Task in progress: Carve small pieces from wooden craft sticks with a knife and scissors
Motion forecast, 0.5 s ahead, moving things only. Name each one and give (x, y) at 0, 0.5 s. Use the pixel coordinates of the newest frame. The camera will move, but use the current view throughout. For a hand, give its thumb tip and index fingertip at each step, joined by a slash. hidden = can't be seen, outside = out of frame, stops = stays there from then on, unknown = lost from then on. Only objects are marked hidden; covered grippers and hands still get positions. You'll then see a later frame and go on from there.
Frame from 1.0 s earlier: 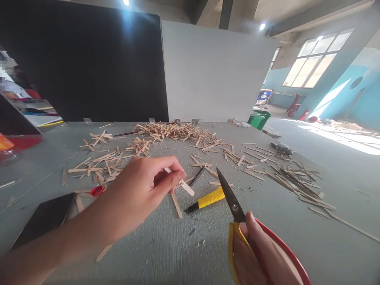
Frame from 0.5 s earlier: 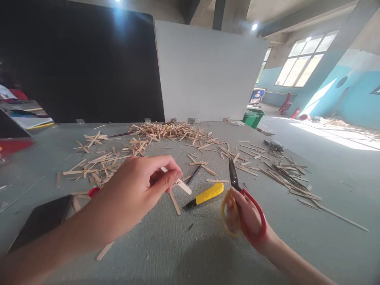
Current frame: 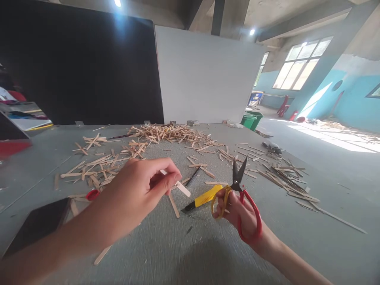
scissors with red and yellow handles: (236, 187) (226, 186)
right hand: (231, 192)/(218, 198) (223, 212)/(214, 205)

